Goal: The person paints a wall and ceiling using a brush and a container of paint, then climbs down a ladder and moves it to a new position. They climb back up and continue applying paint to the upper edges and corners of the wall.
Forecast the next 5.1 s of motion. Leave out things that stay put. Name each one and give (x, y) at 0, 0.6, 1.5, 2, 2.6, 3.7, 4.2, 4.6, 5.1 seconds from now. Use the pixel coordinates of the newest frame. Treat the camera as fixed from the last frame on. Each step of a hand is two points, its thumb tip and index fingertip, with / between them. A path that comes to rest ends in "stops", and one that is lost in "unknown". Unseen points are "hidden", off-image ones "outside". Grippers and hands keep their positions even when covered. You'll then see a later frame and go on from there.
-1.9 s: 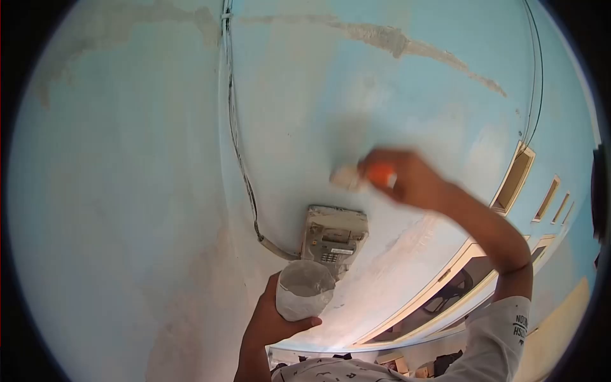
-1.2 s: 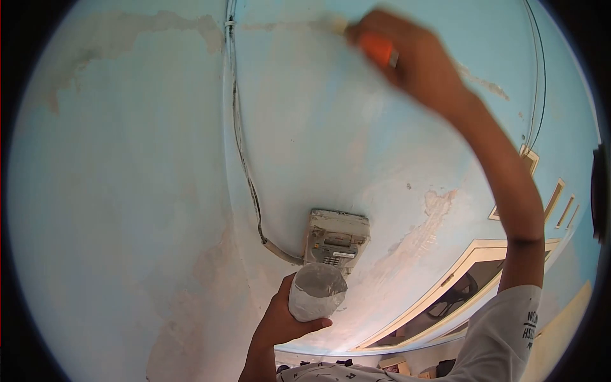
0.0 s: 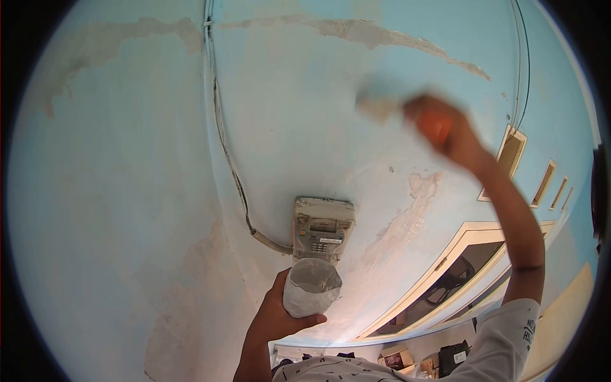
paintbrush with orange-tipped handle: (401, 114) (425, 47) (406, 157) (446, 147) (390, 261) (356, 272) (378, 239) (367, 256) (353, 259)
white plastic paint container: (311, 287) (318, 288) (321, 283) (328, 285) (334, 288) (337, 288) (334, 281) (336, 277) (328, 270)
left hand: (328, 318)/(302, 271) (336, 320)/(307, 270) (338, 315)/(309, 268) (344, 313)/(314, 267) (351, 318)/(321, 262) (352, 316)/(326, 261) (350, 310)/(320, 257) (351, 310)/(326, 255) (345, 302)/(324, 251)
right hand: (415, 125)/(409, 114) (437, 60)/(433, 52) (419, 170)/(415, 164) (483, 146)/(478, 131) (406, 261)/(405, 251) (359, 276)/(359, 266) (394, 228)/(392, 222) (379, 278)/(381, 260) (370, 279)/(370, 279)

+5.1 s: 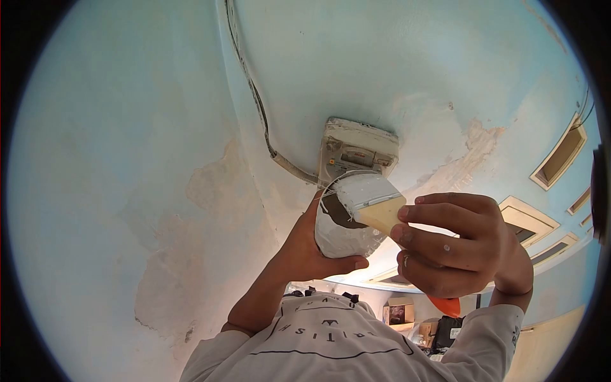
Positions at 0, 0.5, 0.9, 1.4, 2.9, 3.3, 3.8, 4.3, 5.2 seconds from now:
paintbrush with orange-tipped handle: (390, 218) (427, 209) (424, 212) (417, 199) outside hidden hidden hidden hidden
white plastic paint container: (351, 218) (365, 227) (365, 223) (354, 221) (324, 203) (332, 205) (312, 203) (313, 199) (331, 216)
left hand: (364, 266)/(351, 192) (374, 267)/(359, 194) (374, 276)/(365, 189) (367, 276)/(353, 182) (339, 254)/(320, 172) (345, 255)/(328, 174) (330, 249)/(308, 179) (330, 243)/(309, 177) (345, 265)/(336, 186)
right hand: (406, 252)/(408, 255) (442, 236)/(443, 216) (439, 237)/(437, 219) (439, 220)/(434, 200) unknown

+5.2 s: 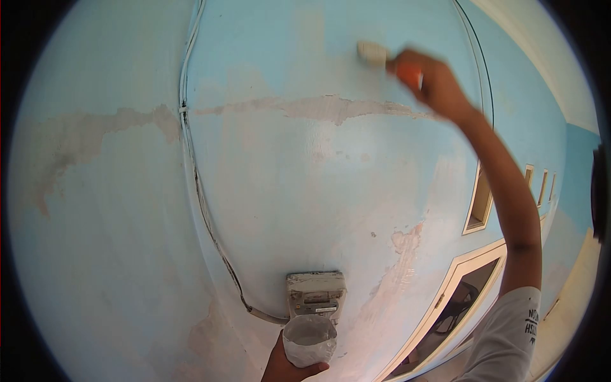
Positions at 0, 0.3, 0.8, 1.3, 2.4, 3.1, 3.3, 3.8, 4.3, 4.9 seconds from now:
paintbrush with orange-tipped handle: (388, 62) (380, 175) (369, 79) (381, 111) (410, 218) (419, 185) (426, 178) (429, 147) (430, 117) (447, 117)
white plastic paint container: (309, 341) (320, 339) (329, 338) (337, 337) (339, 336) (350, 336) (353, 335) (354, 331) (350, 329) (356, 332)
left hand: (331, 367)/(306, 321) (338, 366)/(318, 321) (345, 362)/(324, 321) (354, 362)/(328, 317) (356, 359)/(332, 322) (366, 358)/(340, 323) (370, 356)/(343, 320) (371, 354)/(343, 317) (366, 353)/(340, 315) (371, 355)/(347, 318)
right hand: (399, 75)/(393, 67) (395, 176)/(392, 171) (383, 95)/(379, 87) (391, 97)/(391, 101) (424, 234)/(423, 228) (424, 203)/(430, 197) (429, 191)/(434, 185) (438, 139)/(434, 133) (438, 131)/(434, 126) (454, 129)/(457, 124)

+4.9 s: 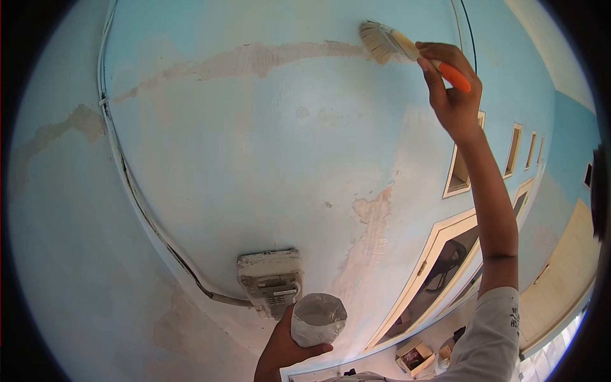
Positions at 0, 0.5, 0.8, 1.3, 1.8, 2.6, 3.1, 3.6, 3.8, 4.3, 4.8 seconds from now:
paintbrush with orange-tipped handle: (409, 50) (396, 97) (403, 130) (410, 180) (447, 26) (447, 298) (378, 346) (374, 351) (378, 356) (480, 226) (432, 105)
white plastic paint container: (318, 320) (312, 321) (319, 324) (313, 323) (328, 322) (360, 330) (362, 340) (349, 336) (342, 332) (340, 329) (330, 321)
left hand: (335, 347)/(309, 302) (328, 349)/(303, 306) (339, 349)/(310, 305) (333, 351)/(309, 305) (345, 350)/(321, 308) (370, 362)/(352, 310) (373, 368)/(355, 316) (361, 364)/(337, 312) (356, 360)/(332, 310) (357, 356)/(327, 310) (350, 346)/(319, 305)
right hand: (420, 66)/(423, 58) (408, 101)/(410, 92) outside (422, 191)/(425, 187) (454, 37)/(451, 31) (491, 299)/(481, 284) (390, 373)/(390, 368) (387, 372)/(386, 377) (392, 378)/outside (511, 239)/(507, 235) (447, 105)/(442, 101)

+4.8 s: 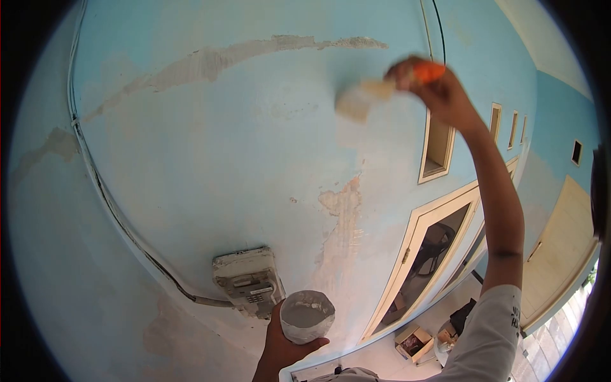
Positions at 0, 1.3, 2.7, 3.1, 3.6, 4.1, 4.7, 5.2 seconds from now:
paintbrush with orange-tipped handle: (387, 87) (387, 161) (406, 6) (351, 145) (333, 148) (383, 268) (300, 340) (270, 359)
white plastic paint container: (306, 317) (311, 310) (327, 309) (328, 308) (306, 314) (290, 327) (257, 342) (232, 351)
left hand: (329, 341)/(294, 301) (332, 334)/(298, 293) (349, 335)/(322, 297) (348, 335)/(316, 290) (326, 341)/(296, 298) (314, 353)/(295, 313) (277, 375)/(244, 325) outside/(217, 335)
right hand: (404, 85)/(398, 81) (399, 184)/(397, 178) (416, 18)/(411, 10) (364, 152)/(353, 141) (347, 175)/(342, 167) (390, 263)/(385, 264) (293, 338)/(293, 331) outside/(250, 334)

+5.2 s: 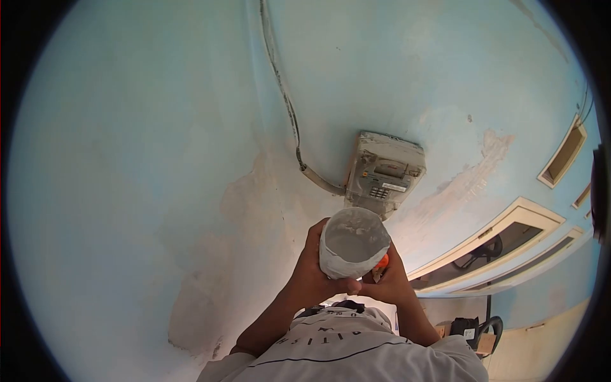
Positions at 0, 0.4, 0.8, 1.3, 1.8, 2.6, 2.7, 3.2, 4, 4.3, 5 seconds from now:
paintbrush with orange-tipped handle: (379, 267) (368, 283) (364, 301) (362, 282) (376, 283) (394, 278) (395, 281) (399, 290) (379, 304) (375, 313) (360, 308)
white plastic paint container: (353, 244) (357, 239) (362, 242) (364, 233) (388, 236) (410, 232) (411, 236) (416, 244) (398, 263) (392, 274) (370, 264)
left hand: (361, 290)/(333, 218) (373, 282)/(331, 217) (381, 294)/(333, 221) (301, 304)/(276, 277) (285, 330)/(276, 337) (286, 369)/(285, 371) (286, 371)/(286, 372) (285, 370)/(286, 372) (287, 370)/(284, 371) (293, 368)/(284, 368) outside
right hand: (350, 290)/(365, 231) (351, 282)/(357, 224) (360, 285)/(350, 233) (378, 271)/(349, 219) (383, 270)/(368, 225) (430, 255)/(399, 238) (427, 257)/(397, 240) (422, 252)/(394, 235) (404, 278)/(377, 241) (402, 284)/(369, 252) (373, 272)/(343, 241)

